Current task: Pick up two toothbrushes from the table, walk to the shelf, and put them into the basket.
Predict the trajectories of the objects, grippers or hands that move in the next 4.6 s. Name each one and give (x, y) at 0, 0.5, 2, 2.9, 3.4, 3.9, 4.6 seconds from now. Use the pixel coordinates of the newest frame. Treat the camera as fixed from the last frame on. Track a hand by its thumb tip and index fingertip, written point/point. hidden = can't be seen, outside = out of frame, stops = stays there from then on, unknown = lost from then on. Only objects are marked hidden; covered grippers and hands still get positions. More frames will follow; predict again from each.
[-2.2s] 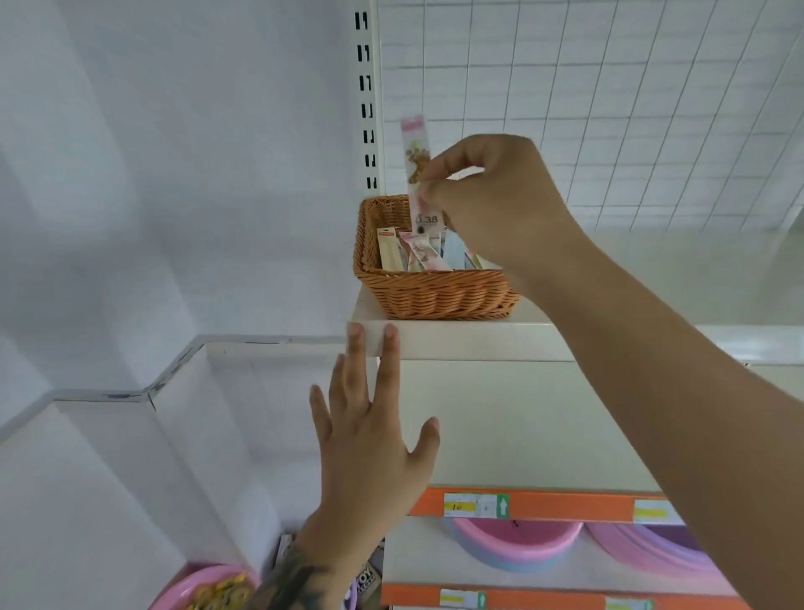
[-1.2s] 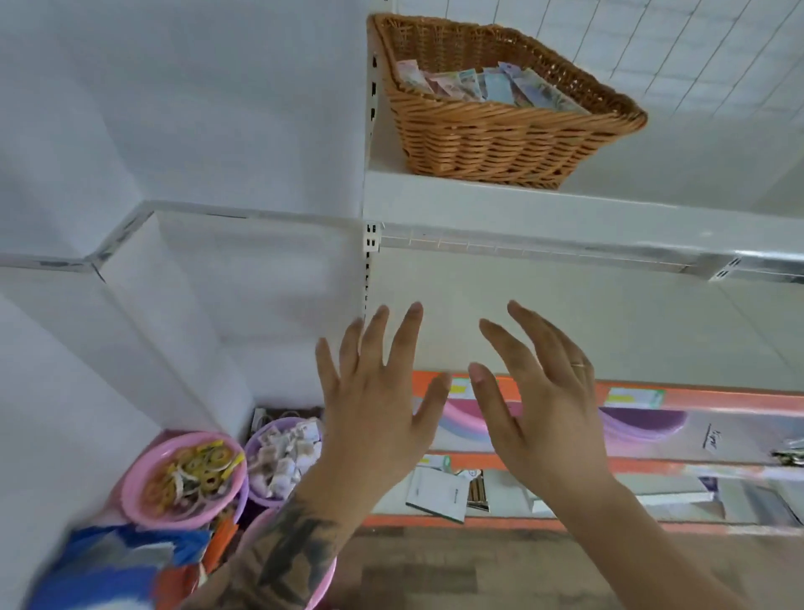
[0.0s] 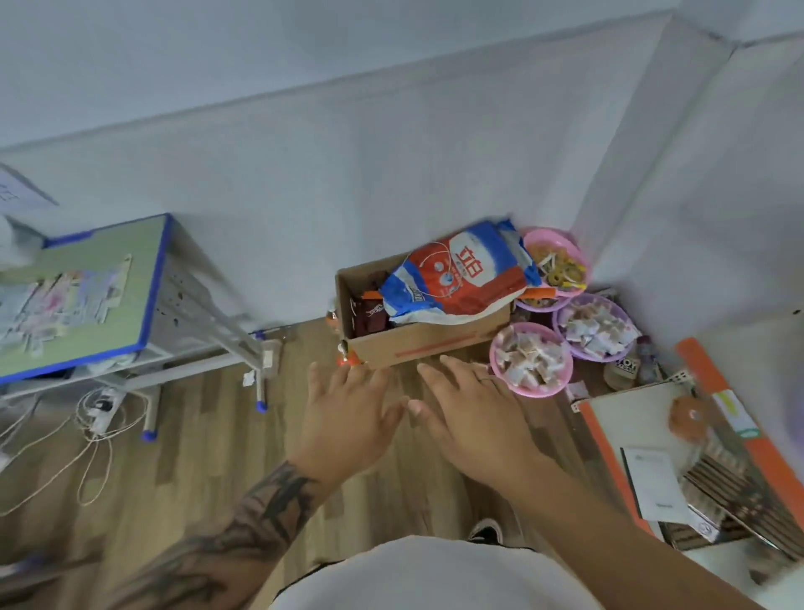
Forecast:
white toothbrush packet: hidden hidden outside (0, 289) outside outside (22, 376)
bright pink cartoon toothbrush packet: hidden hidden outside (14, 281) outside outside outside
left hand: (404, 400)/(388, 379) (150, 451)/(154, 422) outside/(5, 327) (17, 310)/(9, 317) (5, 296)/outside (25, 302)/(34, 294) (63, 384)/(66, 386)
right hand: (414, 396)/(423, 365) (175, 440)/(201, 402) (24, 313)/(52, 307) (50, 302)/(61, 307) (32, 293)/(34, 298) (15, 301)/(32, 301) (49, 403)/(56, 411)

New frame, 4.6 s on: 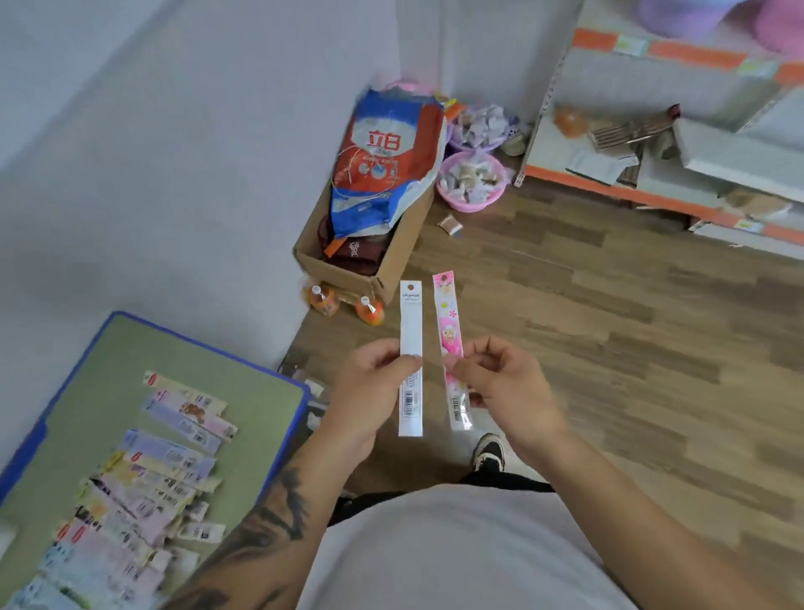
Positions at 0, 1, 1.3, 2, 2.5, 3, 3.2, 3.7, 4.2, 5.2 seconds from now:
white toothbrush packet: (411, 358) (576, 91) (578, 46) outside outside outside outside outside outside outside
bright pink cartoon toothbrush packet: (451, 351) (625, 88) (611, 58) outside outside outside outside outside outside outside
left hand: (416, 357)/(428, 346) (575, 109)/(582, 107) (580, 61)/(585, 57) outside outside outside outside outside outside outside
right hand: (446, 361)/(454, 363) (619, 110)/(617, 115) (605, 76)/(603, 83) outside outside outside outside outside outside outside

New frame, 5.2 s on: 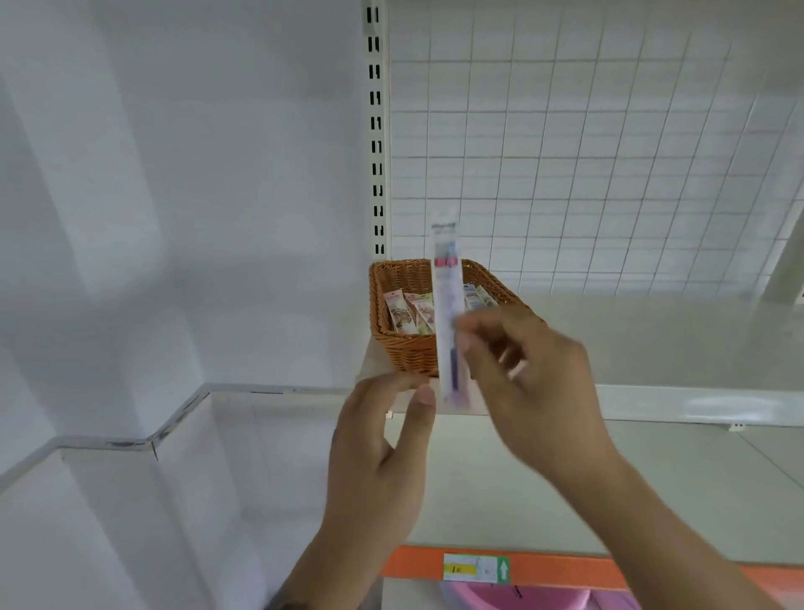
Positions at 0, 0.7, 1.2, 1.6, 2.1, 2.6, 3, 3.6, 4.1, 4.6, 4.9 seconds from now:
white toothbrush packet: (450, 312) (450, 313) (460, 325) hidden hidden hidden hidden hidden hidden hidden hidden
left hand: (430, 388)/(433, 376) (431, 480)/(408, 394) (398, 541)/(365, 481) outside unknown
right hand: (465, 340)/(455, 333) (469, 296)/(462, 301) (413, 482)/(413, 431) outside unknown

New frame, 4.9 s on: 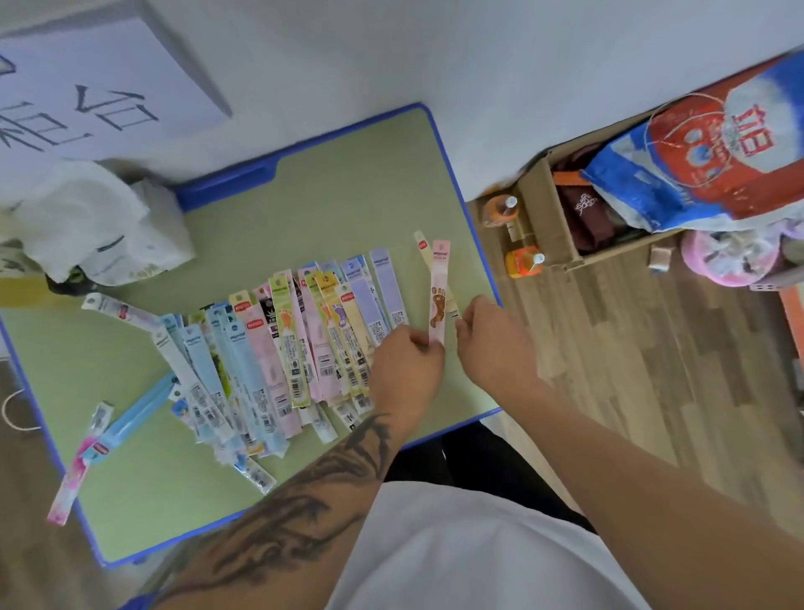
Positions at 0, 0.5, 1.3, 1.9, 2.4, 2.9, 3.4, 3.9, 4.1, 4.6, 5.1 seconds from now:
pink footprint-print toothbrush packet: (438, 296) (499, 287) outside outside outside outside outside hidden hidden hidden hidden
pale yellow toothbrush packet: (448, 296) (537, 291) outside outside outside outside hidden hidden hidden hidden hidden
left hand: (433, 339)/(433, 346) (503, 333)/(494, 339) outside outside outside outside outside unknown
right hand: (463, 318)/(472, 326) (539, 334)/(549, 323) outside outside outside outside outside unknown

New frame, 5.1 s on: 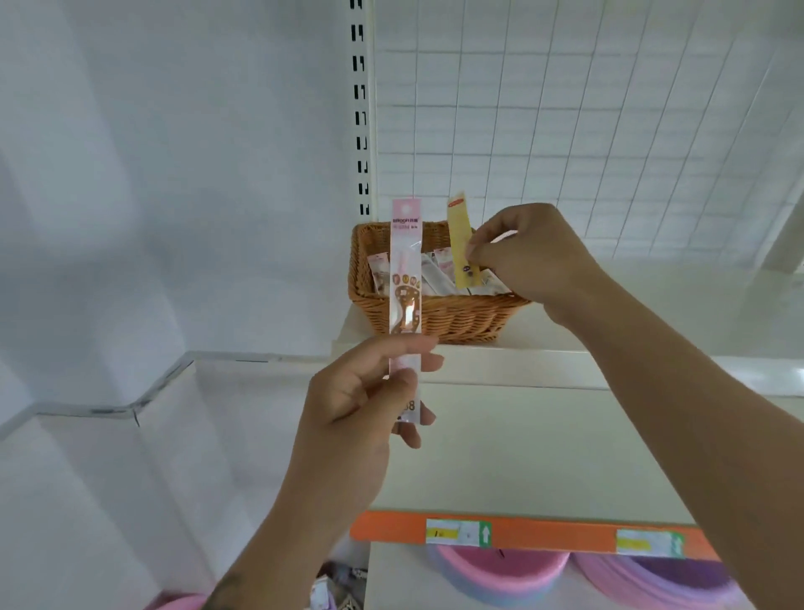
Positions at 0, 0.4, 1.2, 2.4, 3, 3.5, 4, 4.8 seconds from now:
pink footprint-print toothbrush packet: (406, 311) (419, 301) (432, 158) hidden hidden hidden hidden hidden
pale yellow toothbrush packet: (464, 241) (446, 273) (446, 273) hidden hidden hidden hidden hidden
left hand: (404, 374)/(436, 348) (433, 370)/(427, 333) (410, 413)/(377, 342) outside unknown
right hand: (476, 252)/(472, 249) (475, 267)/(474, 274) (444, 184)/(458, 171) outside unknown

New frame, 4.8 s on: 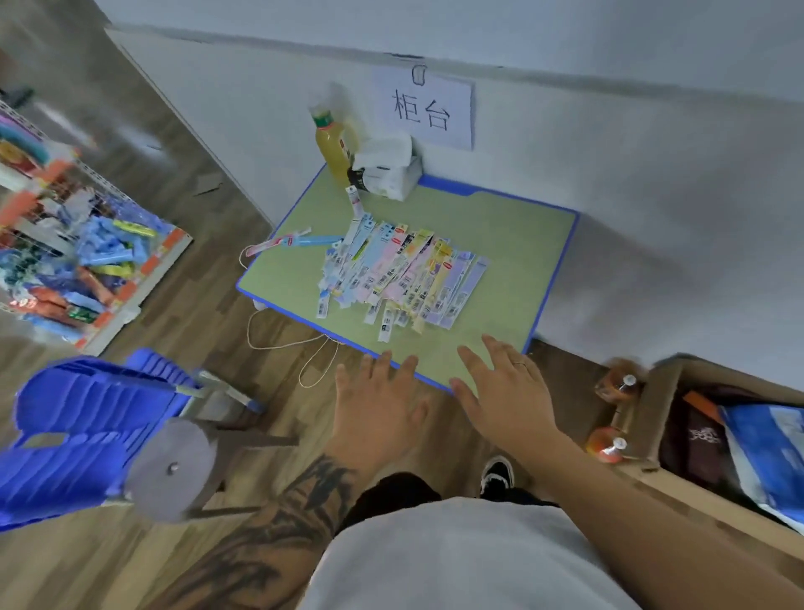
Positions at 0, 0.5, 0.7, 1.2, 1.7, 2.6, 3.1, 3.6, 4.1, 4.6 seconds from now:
lavender toothbrush packet: (465, 292) (465, 292) (465, 292) (469, 293) (460, 309) (613, 464) outside outside hidden hidden
lavender toothbrush packet: (448, 287) (448, 287) (448, 287) (456, 273) (454, 277) (587, 425) outside outside hidden hidden
left hand: (425, 395)/(410, 352) (441, 304)/(437, 298) (448, 285)/(437, 287) (434, 292)/(438, 291) (441, 289)/(437, 292) (591, 437)/(587, 403) outside outside unknown
right hand: (455, 380)/(464, 349) (466, 322)/(482, 314) (464, 303)/(481, 315) (466, 300)/(474, 311) (460, 316)/(461, 326) (612, 464)/(614, 481) outside outside unknown

